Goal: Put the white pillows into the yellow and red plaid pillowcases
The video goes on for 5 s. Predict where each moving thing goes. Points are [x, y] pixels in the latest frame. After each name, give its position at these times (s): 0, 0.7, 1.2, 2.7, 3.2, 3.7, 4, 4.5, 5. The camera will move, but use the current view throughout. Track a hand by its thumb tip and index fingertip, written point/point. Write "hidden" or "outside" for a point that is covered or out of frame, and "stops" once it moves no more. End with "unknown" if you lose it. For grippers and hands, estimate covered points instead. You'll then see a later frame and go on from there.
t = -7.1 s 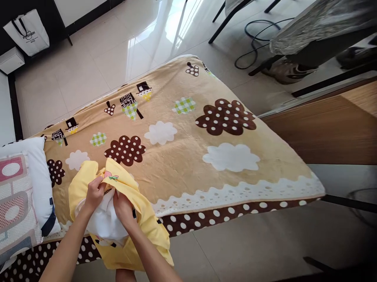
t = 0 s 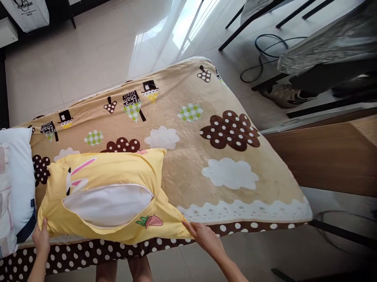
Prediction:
yellow bunny-print pillowcase: [106, 196] [109, 195] [114, 187] [123, 184] [126, 188] [118, 192] stops
white pillow: [108, 203] [104, 200] [111, 198] [119, 203] [119, 204] stops
right hand: [181, 219]/[189, 233] [136, 177]/[135, 180] [157, 170]/[154, 165] [173, 169]/[169, 167] [174, 180]/[172, 172] [174, 177]/[170, 173] [172, 179]/[167, 176] [170, 182]/[171, 181] [175, 182]/[176, 181]

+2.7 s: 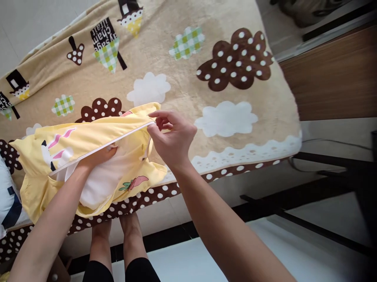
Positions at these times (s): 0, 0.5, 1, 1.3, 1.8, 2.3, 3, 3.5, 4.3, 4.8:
yellow bunny-print pillowcase: [90, 157] [86, 161] [82, 168] [79, 168] [82, 167] [84, 168] [82, 172] [84, 167] [83, 164] [80, 155]
white pillow: [97, 176] [96, 177] [94, 179] [93, 180] [94, 179] [96, 180] [95, 184] [96, 177] [96, 172] [92, 170]
right hand: [152, 123]/[147, 121] [150, 137]/[145, 125] [152, 134]/[146, 128] [147, 136]/[141, 133] [147, 141]/[149, 139] [153, 140]/[155, 138] [159, 153]/[153, 151] [158, 139]/[155, 138] [174, 125]/[170, 123] [170, 117]/[165, 116]

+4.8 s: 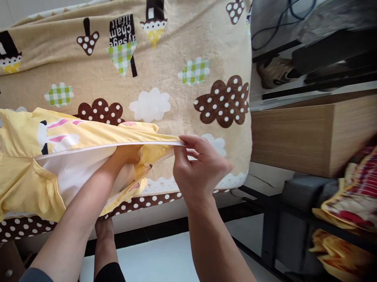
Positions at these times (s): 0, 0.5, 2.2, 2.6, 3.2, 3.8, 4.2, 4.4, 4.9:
yellow bunny-print pillowcase: [71, 159] [69, 160] [78, 162] [78, 160] [74, 160] [76, 161] [89, 161] [97, 160] [99, 157]
white pillow: [77, 170] [75, 170] hidden [81, 176] [75, 175] [83, 169] [96, 171] [98, 170] [89, 164]
left hand: [141, 158]/[148, 142] [137, 156]/[139, 141] unknown
right hand: [177, 142]/[172, 140] [174, 142]/[171, 138] [156, 127]/[158, 134] [154, 121]/[156, 127] [153, 119]/[151, 127] [166, 168]/[162, 173] [125, 185]/[133, 172] [138, 191]/[140, 179] [155, 205]/[157, 193]

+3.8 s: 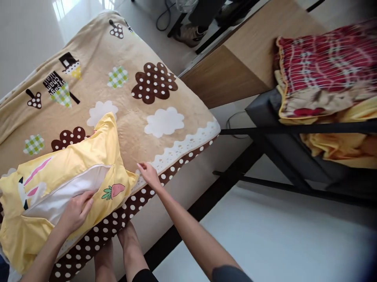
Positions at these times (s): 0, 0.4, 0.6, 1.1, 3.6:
yellow bunny-print pillowcase: [66, 190] [71, 186] [75, 182] [78, 178] [74, 185]
white pillow: [68, 194] [76, 191] [78, 189] [77, 187] [79, 194]
left hand: [93, 198]/[96, 195] [101, 203]/[107, 208] [111, 197]/[113, 200] [107, 185]/[114, 182] [122, 188]/[126, 190]
right hand: [137, 160]/[139, 165] [111, 191]/[114, 176] [123, 190]/[121, 179] [140, 195]/[138, 184] [136, 194]/[136, 183]

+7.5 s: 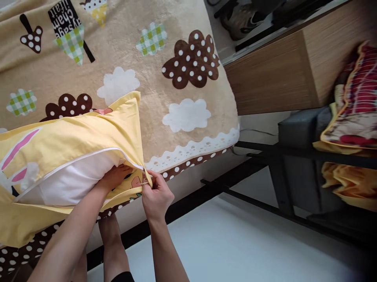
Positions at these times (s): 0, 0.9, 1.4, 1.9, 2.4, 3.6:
left hand: [125, 174]/[135, 171] [125, 174]/[131, 171] [131, 177]/[134, 170] [111, 198]/[121, 194] [90, 185]/[95, 168] [108, 176]/[115, 165]
right hand: [144, 176]/[144, 171] [140, 175]/[142, 169] [144, 168]/[145, 166] [143, 169]/[142, 169] [153, 173]/[152, 175] [128, 145]/[130, 146]

